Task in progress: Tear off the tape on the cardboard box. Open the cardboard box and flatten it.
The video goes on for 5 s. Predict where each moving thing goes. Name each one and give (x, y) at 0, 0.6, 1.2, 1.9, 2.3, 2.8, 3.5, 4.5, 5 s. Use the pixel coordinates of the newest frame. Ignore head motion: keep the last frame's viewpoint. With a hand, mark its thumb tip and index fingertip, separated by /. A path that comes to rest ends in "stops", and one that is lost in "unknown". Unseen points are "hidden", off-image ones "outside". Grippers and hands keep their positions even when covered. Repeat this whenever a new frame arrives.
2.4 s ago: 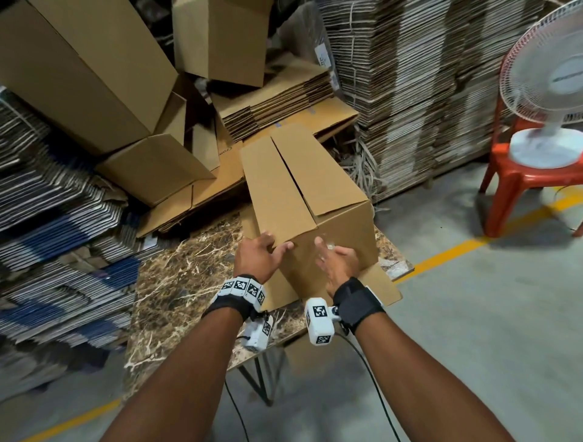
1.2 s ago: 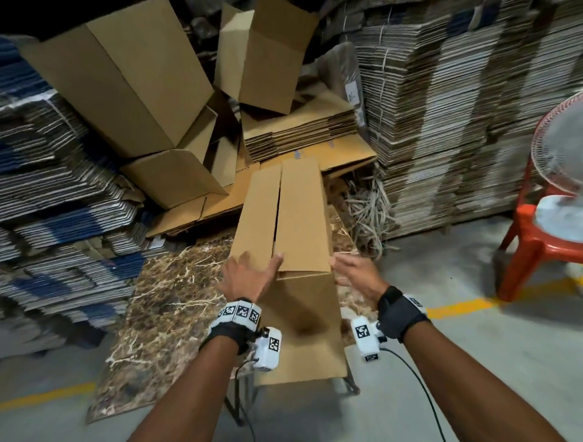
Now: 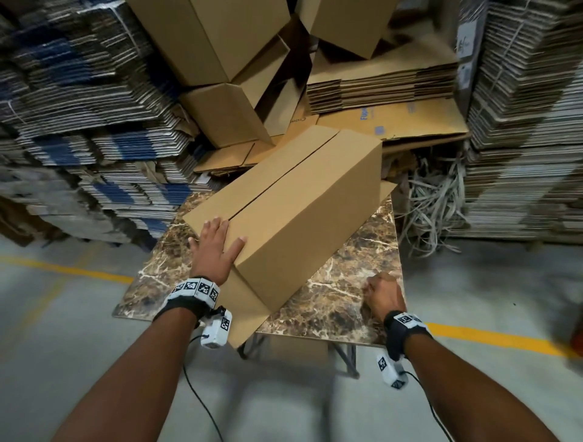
long brown cardboard box: (290, 214) (289, 214) (290, 216) (289, 216) (287, 218) (281, 223) (254, 237) (271, 265) (279, 270)
crumpled clear tape: (369, 276) (388, 281) (366, 298) hidden hidden hidden (328, 308) hidden hidden
left hand: (242, 238)/(226, 220) (249, 242)/(229, 226) (247, 242)/(229, 227) (243, 243)/(230, 227) (244, 243)/(229, 227) (239, 248)/(239, 233) (210, 244)/(206, 231) (239, 276)/(227, 254) (242, 277)/(229, 260)
right hand: (372, 287)/(371, 293) (384, 289)/(392, 282) (367, 305)/(371, 307) (367, 304)/(364, 303) (383, 316)/(363, 309) (306, 250)/(317, 226) (242, 274)/(271, 243) (298, 283)/(312, 291) (345, 281)/(339, 299)

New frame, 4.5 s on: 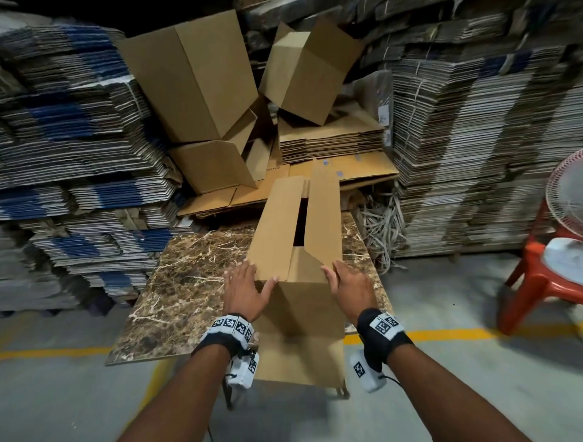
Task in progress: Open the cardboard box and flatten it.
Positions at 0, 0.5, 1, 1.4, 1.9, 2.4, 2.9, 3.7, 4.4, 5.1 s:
long brown cardboard box: (299, 262) (305, 266) (299, 275) (300, 278) (309, 276) (303, 279) (298, 279) (292, 282) (280, 285) (280, 285)
left hand: (274, 275)/(254, 264) (276, 276)/(255, 270) (275, 288)/(250, 300) (278, 289)/(258, 283) (276, 290)/(255, 276) (278, 294)/(254, 283) (277, 294)/(253, 283) (285, 296)/(266, 280) (203, 302)/(208, 315) (227, 294)/(213, 302)
right hand: (325, 269)/(333, 275) (357, 262)/(354, 277) (353, 262)/(354, 278) (343, 246)/(351, 270) (366, 250)/(364, 262) (356, 268)/(352, 276) (334, 265)/(340, 261) (320, 271)/(341, 260) stops

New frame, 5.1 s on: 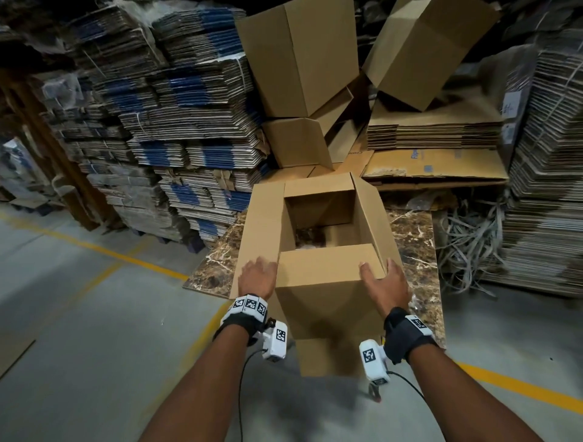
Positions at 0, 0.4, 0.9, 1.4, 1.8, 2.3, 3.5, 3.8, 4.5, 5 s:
long brown cardboard box: (321, 264) (325, 265) (319, 264) (307, 257) (301, 256) (294, 259) (278, 247) (275, 251) (278, 249) (269, 247)
left hand: (271, 258)/(261, 262) (279, 283)/(283, 287) (267, 261)/(271, 246) (273, 232)/(266, 230) (273, 241)/(279, 227) (272, 249)/(278, 241) (261, 236)/(253, 239) (272, 250)/(264, 251) (298, 251)/(293, 243) (227, 220)/(210, 219)
right hand: (363, 262)/(390, 259) (365, 264)/(379, 259) (362, 261)/(393, 255) (313, 254)/(320, 230) (315, 259)/(315, 232) (330, 255)/(337, 238) (397, 210)/(382, 189) (383, 265)/(360, 232) (344, 256)/(370, 226) (268, 253)/(282, 227)

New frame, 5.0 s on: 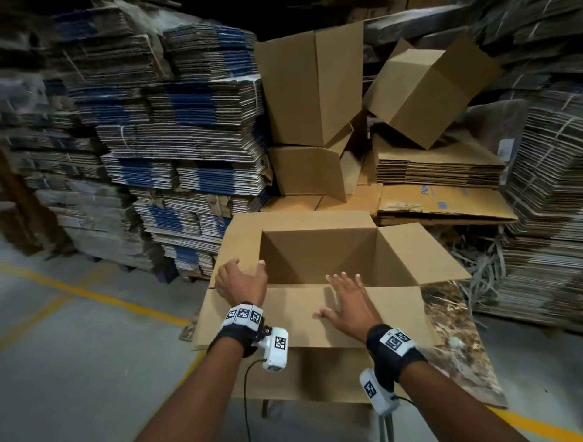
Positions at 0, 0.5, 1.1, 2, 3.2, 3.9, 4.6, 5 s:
long brown cardboard box: (314, 296) (313, 297) (303, 304) (312, 263) (288, 216) (320, 258) (326, 275) (346, 291)
left hand: (261, 263)/(238, 261) (261, 270)/(220, 256) (172, 272)/(164, 268) (198, 273)/(192, 287) (221, 282)/(220, 296) (291, 295)/(298, 326) (295, 279)/(309, 301) (318, 317)/(308, 321)
right hand: (316, 305)/(328, 271) (306, 315)/(320, 290) (304, 317)/(316, 296) (325, 278)/(318, 263) (341, 245)/(349, 201) (351, 381)/(343, 285) (378, 345)/(351, 304) (388, 343)/(342, 323)

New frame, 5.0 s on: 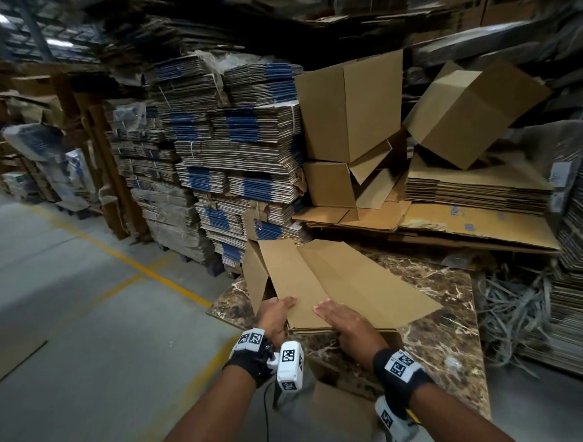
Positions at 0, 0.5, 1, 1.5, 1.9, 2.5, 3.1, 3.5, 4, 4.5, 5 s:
long brown cardboard box: (328, 284) (339, 274) (332, 273) (299, 288) (308, 306) (327, 300) (328, 300) (327, 297) (321, 295) stops
left hand: (301, 302)/(297, 306) (282, 271)/(288, 288) (263, 321)/(279, 288) (229, 345)/(244, 333) (268, 381)/(282, 352) (337, 388)/(336, 363) (326, 322)/(309, 316) (307, 275)/(292, 263) (303, 287)/(285, 278) (299, 286)/(272, 277) (295, 291)/(270, 280)
right hand: (356, 333)/(316, 307) (377, 315)/(348, 294) (348, 293)/(325, 278) (354, 301)/(333, 290) (384, 328)/(348, 313) (386, 338)/(381, 331) (365, 339)/(384, 328) (333, 308)/(355, 294) (332, 306)/(349, 295) stops

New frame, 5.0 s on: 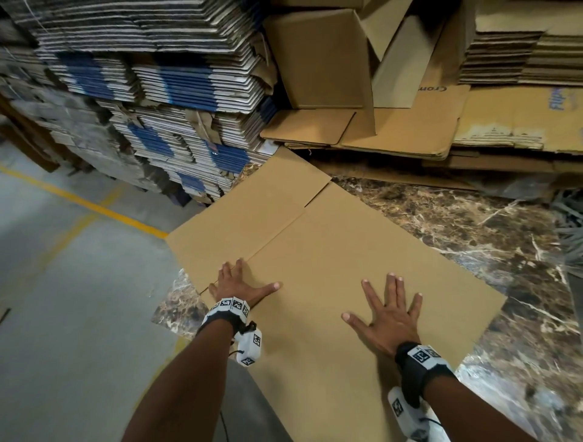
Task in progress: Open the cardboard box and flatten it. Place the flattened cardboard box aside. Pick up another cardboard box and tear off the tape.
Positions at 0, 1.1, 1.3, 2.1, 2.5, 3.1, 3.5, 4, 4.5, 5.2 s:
long brown cardboard box: (323, 287) (254, 273) (254, 295) (262, 302) (273, 271) (279, 255) (292, 272) (292, 272) (292, 272) hidden
left hand: (279, 283)/(238, 258) (235, 231)/(209, 203) (221, 248)/(193, 221) (271, 308)/(261, 271) (288, 275)/(277, 242) (285, 254)/(265, 230) (281, 224)/(272, 233) outside/(298, 21) outside outside
right hand: (347, 311)/(367, 278) (383, 321)/(428, 350) (386, 325)/(440, 348) (346, 335)/(388, 307) (317, 285)/(335, 263) (377, 287)/(408, 274) (398, 277)/(415, 281) (501, 63)/(490, 74) outside outside

